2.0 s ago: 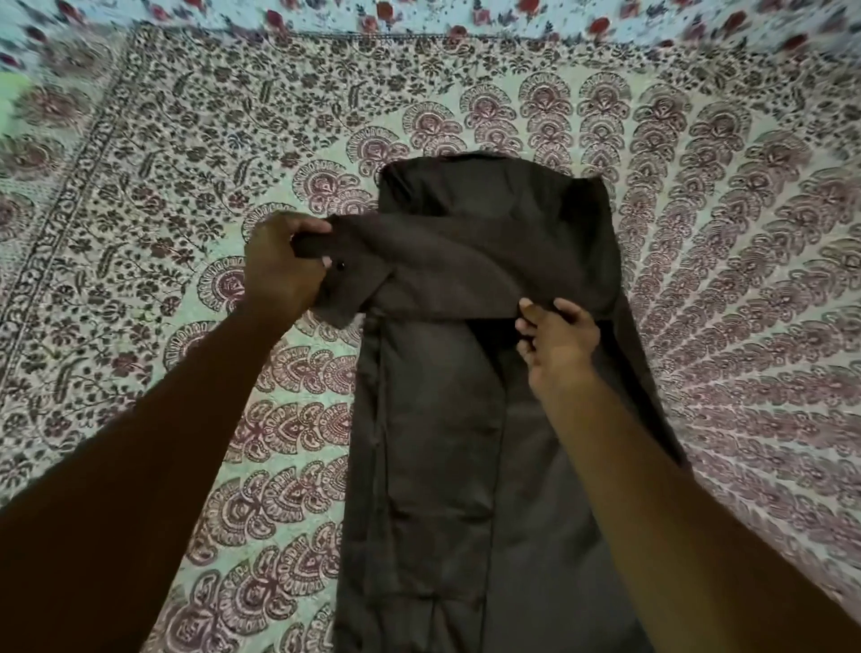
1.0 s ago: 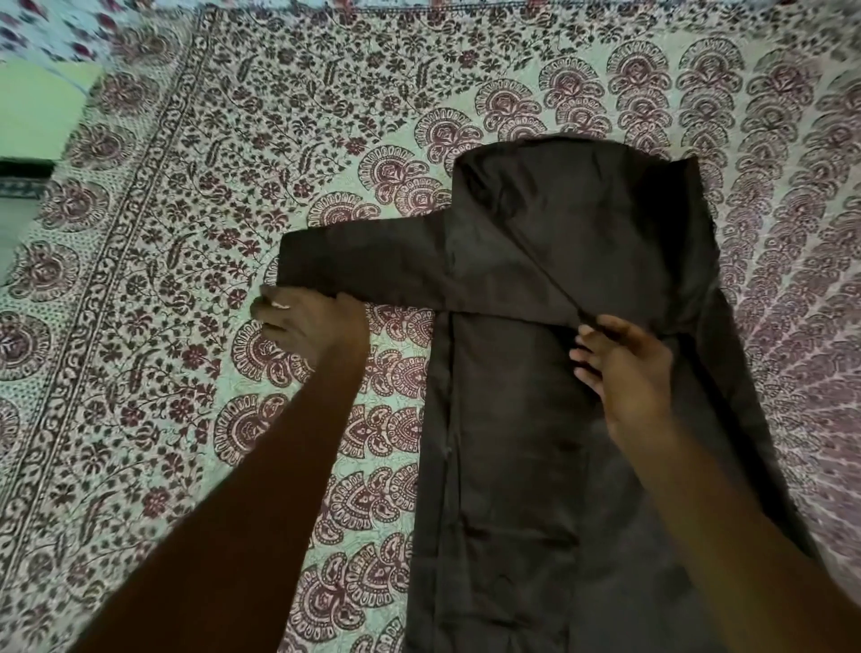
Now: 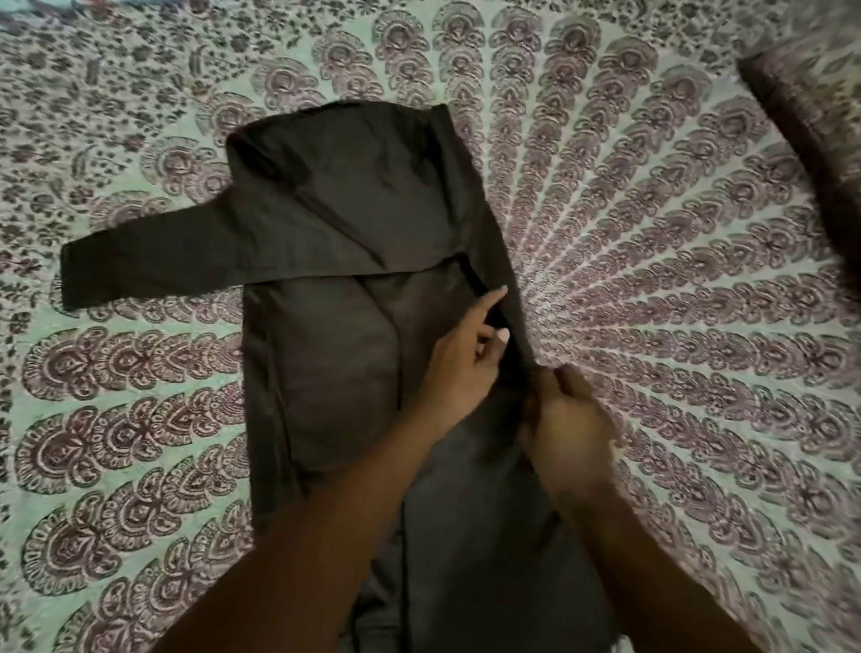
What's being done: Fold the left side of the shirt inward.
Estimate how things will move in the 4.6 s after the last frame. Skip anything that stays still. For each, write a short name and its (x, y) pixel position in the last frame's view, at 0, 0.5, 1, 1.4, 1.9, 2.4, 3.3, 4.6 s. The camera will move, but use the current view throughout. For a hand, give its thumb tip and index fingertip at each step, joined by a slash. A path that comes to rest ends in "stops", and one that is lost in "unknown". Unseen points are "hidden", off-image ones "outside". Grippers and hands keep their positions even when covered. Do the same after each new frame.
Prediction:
dark brown button-up shirt: (397, 353) (408, 376) (411, 391) (408, 397) (406, 396) (395, 390) (401, 383) (379, 328)
left hand: (502, 335)/(502, 293) (513, 393)/(498, 329) (520, 504)/(520, 483) (519, 570)/(497, 504) (542, 621)/(537, 512) (496, 390)/(497, 338) (537, 584)/(531, 485) (144, 286)/(128, 274)
right hand: (531, 429)/(535, 386) (546, 565)/(559, 518) (574, 588)/(576, 589) (577, 611)/(579, 613) (573, 624)/(568, 574) (519, 392)/(518, 350) (558, 562)/(566, 496) (302, 279)/(308, 239)

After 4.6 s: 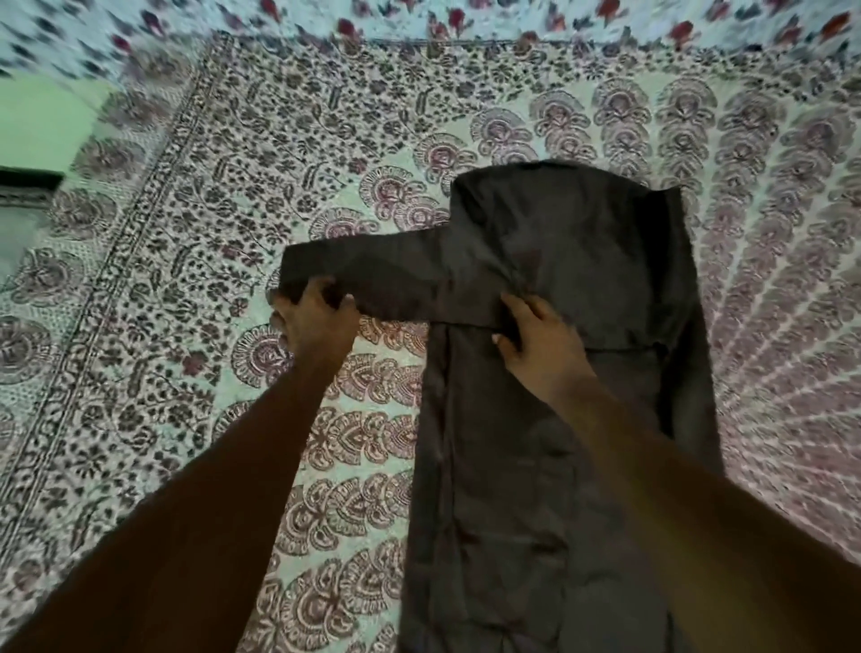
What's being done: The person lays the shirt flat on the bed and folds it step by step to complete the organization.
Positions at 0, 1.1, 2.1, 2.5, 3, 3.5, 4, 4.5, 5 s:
dark brown button-up shirt: (565, 404) (604, 443) (601, 503) (594, 493) (592, 487) (577, 470) (572, 461) (578, 428) (592, 399)
left hand: (353, 304)/(339, 288) (728, 550)/(771, 515) outside outside/(627, 636) outside (625, 463)/(602, 446) (580, 410)/(579, 399) (632, 255)/(670, 244) (709, 224)/(687, 232)
right hand: (499, 334)/(509, 294) (699, 362)/(671, 371) (727, 605)/(724, 579) outside/(717, 636) outside (715, 457)/(726, 459) (698, 423)/(715, 408) (704, 341)/(694, 347) (702, 270)/(701, 278)

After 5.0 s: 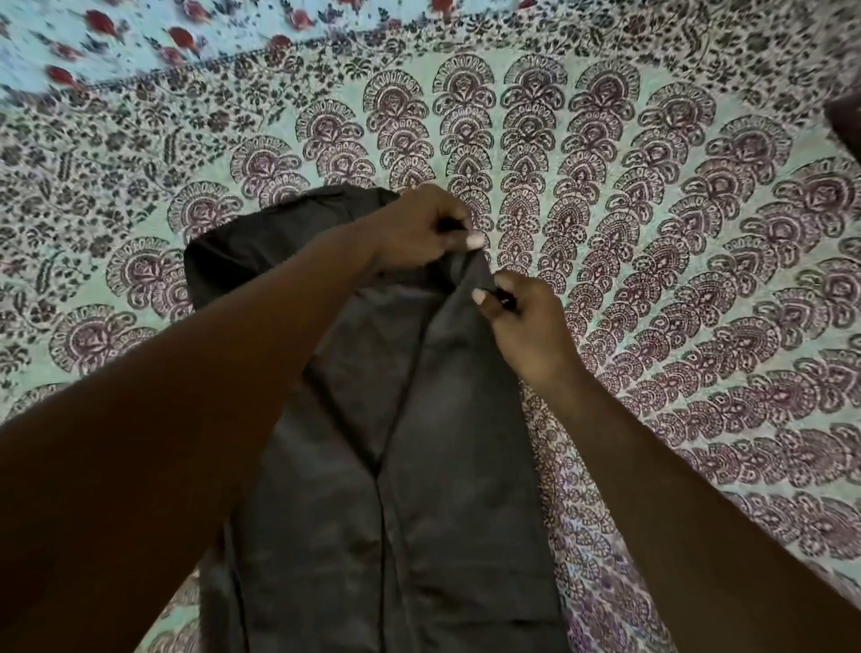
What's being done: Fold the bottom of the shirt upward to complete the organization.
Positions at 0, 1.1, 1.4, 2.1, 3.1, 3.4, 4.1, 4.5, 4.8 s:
dark brown button-up shirt: (377, 485) (373, 471) (371, 467) (369, 460) (376, 499) (375, 516) (372, 593) (382, 641) outside
left hand: (474, 239)/(452, 255) (437, 298)/(446, 299) (449, 276)/(434, 281) (437, 273)/(419, 274) (435, 358)/(440, 324) (422, 457)/(438, 402) outside/(460, 646) outside outside
right hand: (478, 294)/(476, 305) (460, 229)/(472, 234) (453, 229)/(464, 234) (441, 229)/(441, 212) (470, 426)/(482, 386) (472, 531)/(496, 473) outside outside outside

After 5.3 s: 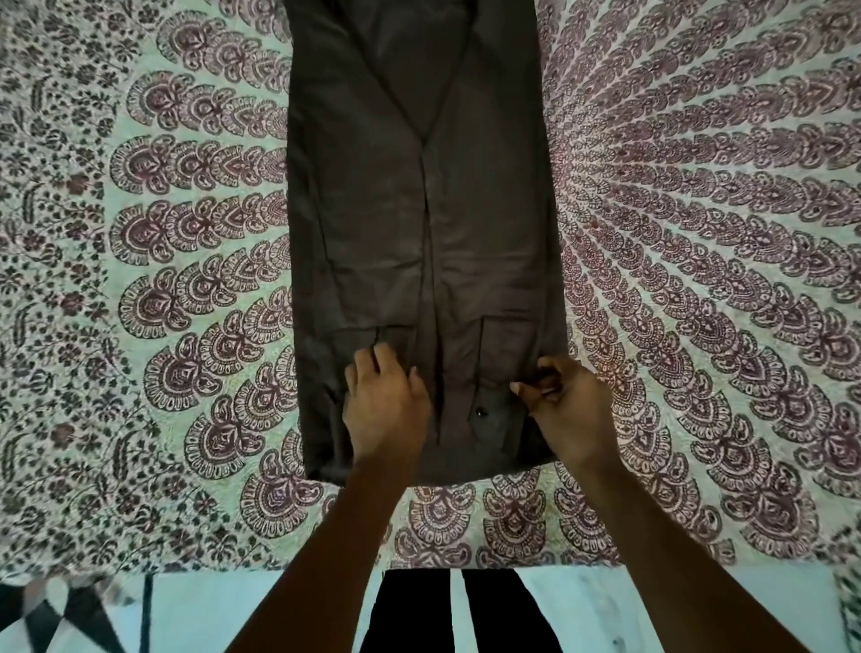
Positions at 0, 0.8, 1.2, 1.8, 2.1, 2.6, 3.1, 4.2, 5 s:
dark brown button-up shirt: (424, 209) (422, 215) (422, 215) (420, 220) (417, 220) (413, 177) (418, 124) (414, 114) (397, 46)
left hand: (411, 373)/(387, 360) (427, 335)/(411, 286) (410, 347)/(397, 308) (308, 431)/(337, 365) (349, 411)/(376, 372) (321, 291)/(336, 295) (327, 170)/(319, 198) (319, 275)/(336, 267) outside
right hand: (512, 386)/(530, 372) (451, 333)/(473, 282) (459, 366)/(475, 320) (572, 404)/(524, 354) (550, 423)/(506, 383) (549, 314)/(526, 284) (515, 164)/(515, 160) (567, 315)/(533, 264) outside

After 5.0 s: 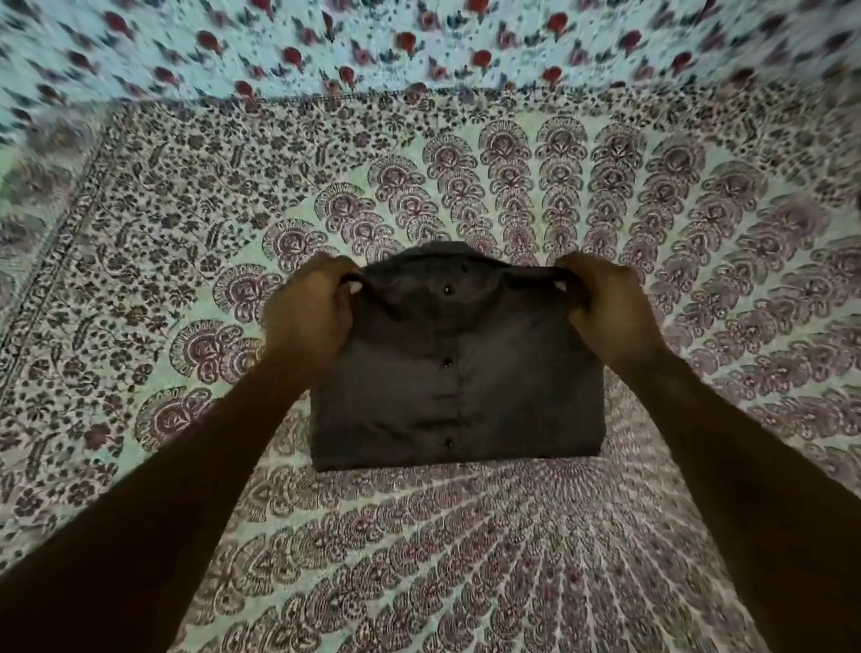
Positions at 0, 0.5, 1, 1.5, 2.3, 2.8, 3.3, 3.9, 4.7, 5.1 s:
dark brown button-up shirt: (455, 364) (453, 325) (453, 325) (469, 331) (327, 462) outside outside outside outside outside
left hand: (354, 280)/(360, 276) (403, 304)/(387, 292) (385, 348)/(335, 326) (411, 397)/(402, 356) (288, 491)/(324, 489) outside outside outside outside outside
right hand: (570, 284)/(552, 277) (505, 302)/(520, 273) (479, 337)/(496, 297) (373, 281)/(407, 311) (324, 485)/(334, 463) outside outside outside outside outside/(43, 629)

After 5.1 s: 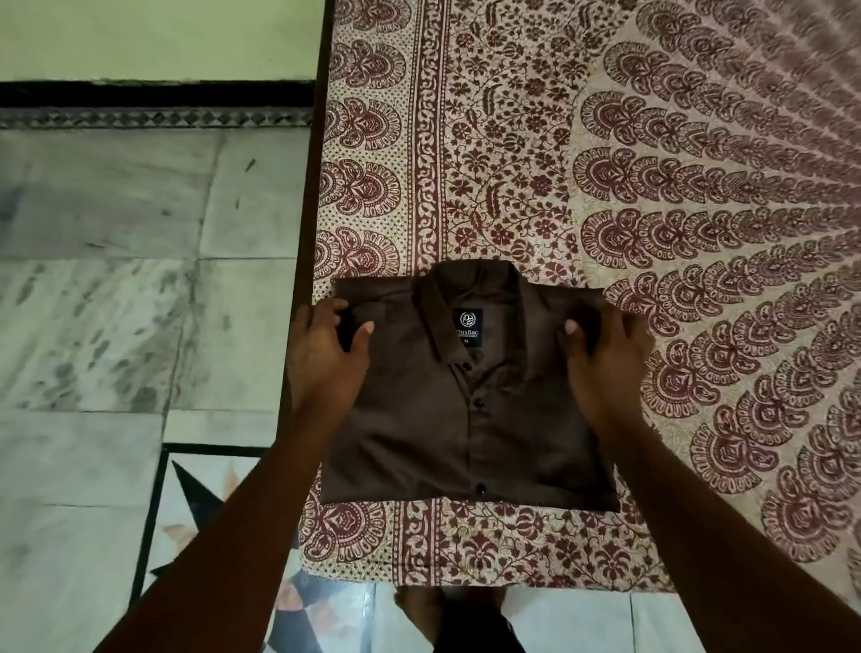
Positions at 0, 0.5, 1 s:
left hand: (367, 325)/(347, 311) (356, 310)/(352, 305) (422, 393)/(397, 341)
right hand: (572, 328)/(593, 308) (592, 305)/(585, 302) (524, 392)/(555, 349)

